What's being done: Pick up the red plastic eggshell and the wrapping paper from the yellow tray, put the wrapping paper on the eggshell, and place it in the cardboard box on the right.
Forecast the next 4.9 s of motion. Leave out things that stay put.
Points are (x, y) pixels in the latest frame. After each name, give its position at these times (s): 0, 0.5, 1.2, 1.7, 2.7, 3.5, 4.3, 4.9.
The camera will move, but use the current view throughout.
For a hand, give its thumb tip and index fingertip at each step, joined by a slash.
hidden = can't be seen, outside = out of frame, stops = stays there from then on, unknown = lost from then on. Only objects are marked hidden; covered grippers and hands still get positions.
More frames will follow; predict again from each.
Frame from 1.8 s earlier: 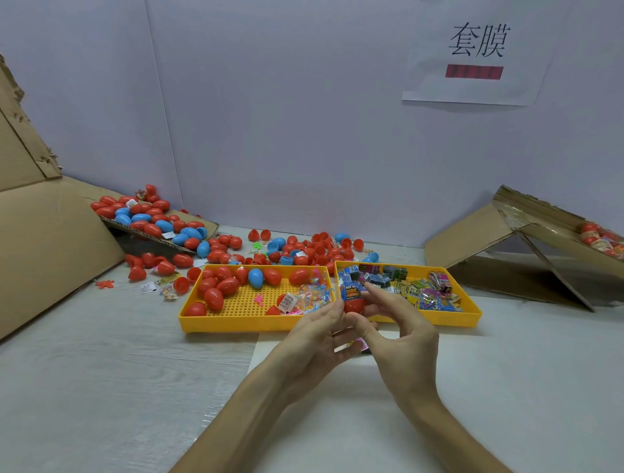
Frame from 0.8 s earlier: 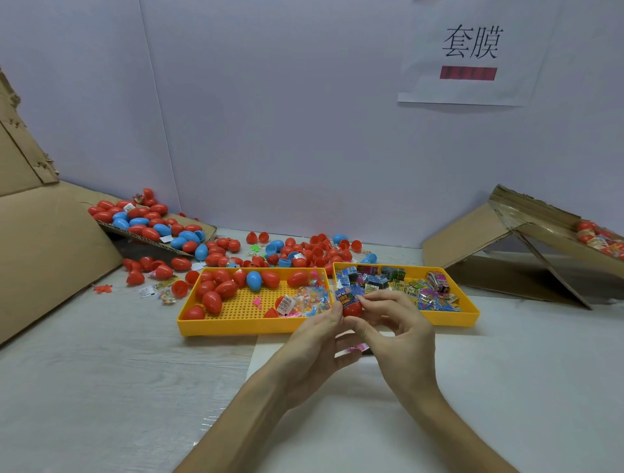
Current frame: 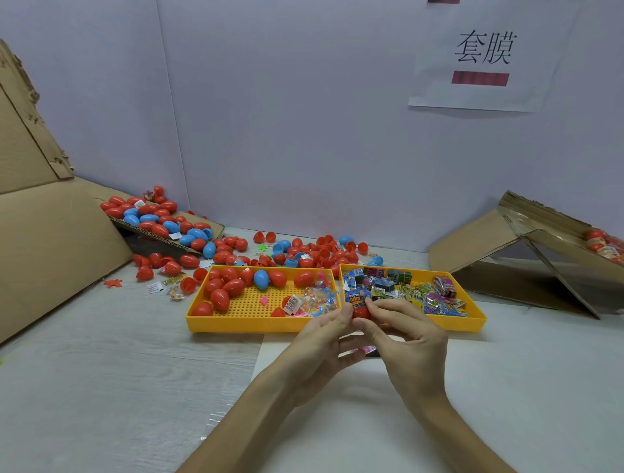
left hand: (354, 302)/(375, 318) (352, 299)/(372, 304) (358, 309)/(365, 309) (357, 308)/(361, 304) (359, 308)/(370, 309) stops

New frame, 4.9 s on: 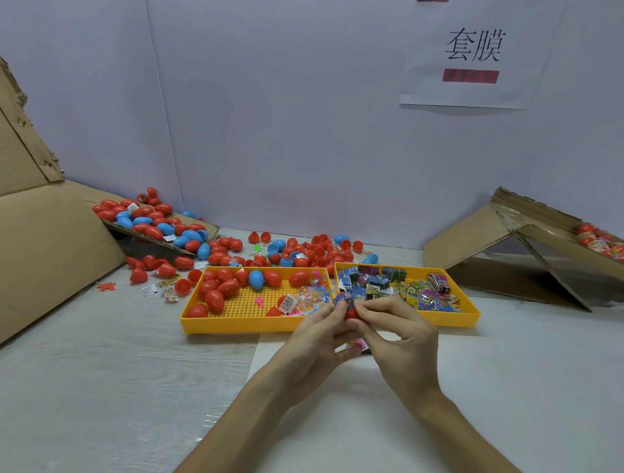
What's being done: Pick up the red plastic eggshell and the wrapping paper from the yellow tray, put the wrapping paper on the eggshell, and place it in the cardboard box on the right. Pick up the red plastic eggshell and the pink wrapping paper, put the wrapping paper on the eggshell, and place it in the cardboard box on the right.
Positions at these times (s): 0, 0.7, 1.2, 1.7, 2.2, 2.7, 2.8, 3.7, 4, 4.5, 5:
red plastic egg: (351, 310) (353, 310) (350, 304) (347, 306) (346, 309) (353, 313) (354, 313) (364, 299) (373, 293) hidden hidden
blue printed wrapper: (345, 302) (347, 302) (346, 300) (344, 302) (344, 302) (352, 306) (353, 307) (358, 298) (379, 291) hidden hidden
left hand: (349, 302)/(365, 308) (352, 305)/(364, 313) (344, 296)/(364, 295) (339, 297)/(349, 284) (337, 294)/(352, 283) (366, 318)/(364, 289) (365, 320)/(364, 292) (361, 315)/(341, 289) (368, 355)/(378, 331) (368, 352)/(371, 343) (358, 352)/(358, 334)
right hand: (354, 321)/(356, 301) (356, 320)/(360, 301) (358, 317)/(359, 294) (350, 316)/(355, 293) (360, 308)/(358, 294) (368, 311)/(367, 311) (367, 313)/(368, 313) (359, 307)/(363, 291) (381, 288)/(379, 284) (429, 255)/(419, 258) (359, 339)/(365, 328)

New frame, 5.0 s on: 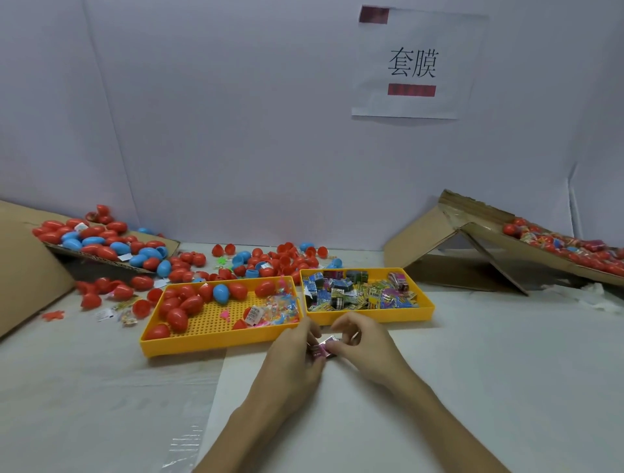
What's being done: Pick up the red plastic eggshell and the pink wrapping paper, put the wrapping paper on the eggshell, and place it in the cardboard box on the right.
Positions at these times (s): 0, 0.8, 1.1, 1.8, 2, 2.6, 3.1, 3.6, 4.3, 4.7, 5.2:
red plastic egg: (176, 320) (176, 320) (176, 320) (176, 320) (176, 320) (176, 320) (176, 320) (186, 320) (199, 320) (262, 298) (287, 303)
pink printed wrapper: (325, 347) (352, 327) (330, 335) (321, 325) (321, 325) (318, 331) (319, 336) (337, 314) (336, 314) (327, 308) (317, 311)
left hand: (325, 355)/(323, 338) (326, 354)/(324, 333) (327, 325)/(331, 320) (316, 323)/(317, 323) (314, 321)/(315, 320) (311, 331)/(310, 329) (314, 335)/(313, 330) (243, 302)/(235, 289) (210, 316)/(201, 307) (282, 304)/(270, 280) (289, 310)/(290, 284)
right hand: (325, 343)/(330, 331) (355, 316)/(355, 309) (329, 327)/(331, 306) (319, 329)/(324, 332) (326, 325)/(328, 326) (326, 333)/(324, 332) (326, 329)/(317, 327) (340, 310)/(336, 307) (339, 309)/(337, 306) (338, 313)/(332, 305) (334, 317)/(319, 304)

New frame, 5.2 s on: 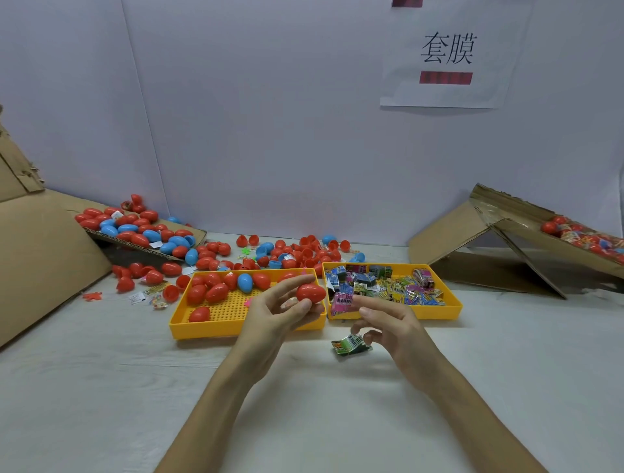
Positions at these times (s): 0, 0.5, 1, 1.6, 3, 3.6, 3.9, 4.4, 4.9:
red plastic egg: (311, 294) (323, 304) (325, 310) (329, 317) (330, 317) (339, 309) stops
pink printed wrapper: (342, 303) (345, 301) (344, 309) (341, 319) (342, 313) (337, 299) stops
left hand: (313, 301)/(314, 276) (324, 304)/(327, 286) (338, 316)/(333, 296) (342, 322)/(336, 303) (341, 319)/(340, 306) (339, 308)/(343, 296) (337, 306)/(343, 298) (337, 310)/(345, 300) (336, 303)/(349, 299)
right hand: (358, 310)/(343, 296) (360, 307)/(345, 299) (353, 308)/(350, 305) (343, 323)/(344, 313) (343, 320)/(357, 322) (337, 323)/(348, 299) (343, 319)/(350, 299) (343, 319)/(348, 299) (341, 318)/(347, 290)

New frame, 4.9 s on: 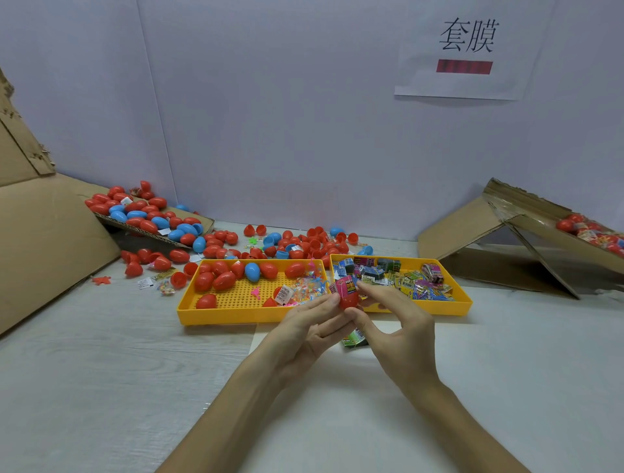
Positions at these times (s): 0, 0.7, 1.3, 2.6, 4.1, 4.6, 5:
red plastic egg: (348, 296) (350, 299) (351, 301) (352, 301) (343, 301) (349, 304) (353, 309)
pink printed wrapper: (345, 288) (346, 289) (346, 289) (348, 290) (338, 292) (347, 294) (350, 299)
left hand: (346, 295)/(358, 291) (345, 294)/(361, 299) (349, 300)/(365, 306) (346, 291)/(369, 300) (343, 294)/(355, 294) (349, 298)/(357, 294) (357, 303)/(356, 285)
right hand: (350, 309)/(356, 282) (347, 312)/(355, 285) (350, 314)/(356, 289) (350, 315)/(358, 293) (356, 301)/(354, 284) (359, 303)/(357, 297) (362, 307)/(365, 310)

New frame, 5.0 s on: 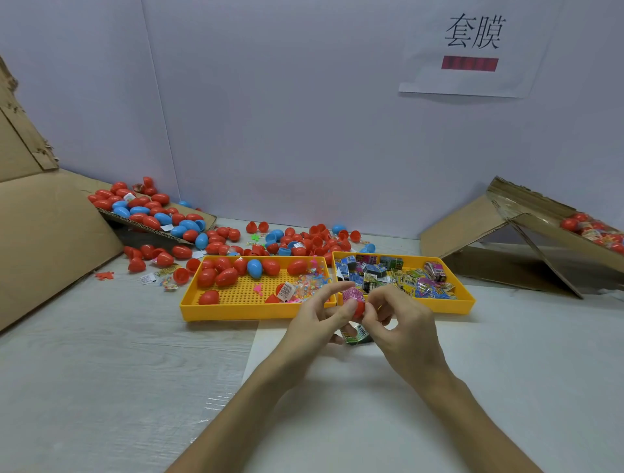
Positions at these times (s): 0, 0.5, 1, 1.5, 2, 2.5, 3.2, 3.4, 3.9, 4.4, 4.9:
red plastic egg: (356, 306) (356, 304) (342, 293) (348, 297) (354, 303) (356, 306) (348, 294) (351, 294) (351, 299) (341, 303) (396, 259)
pink printed wrapper: (353, 296) (355, 297) (339, 287) (348, 290) (354, 298) (355, 301) (347, 286) (348, 287) (344, 297) (344, 302) (399, 257)
left hand: (360, 300)/(359, 282) (362, 307)/(359, 286) (349, 297)/(342, 277) (360, 303)/(354, 274) (366, 311)/(362, 286) (367, 311)/(364, 290) (355, 296)/(353, 272) (358, 298)/(356, 277) (359, 299)/(353, 291) (360, 299)/(341, 300) (366, 340)/(366, 325)
right hand: (365, 304)/(367, 307) (365, 306)/(369, 309) (350, 308)/(349, 311) (358, 303)/(359, 294) (365, 308)/(368, 309) (364, 309)/(367, 314) (350, 306)/(356, 287) (354, 308)/(359, 287) (353, 309)/(358, 280) (350, 314)/(343, 290) (409, 247)/(393, 249)

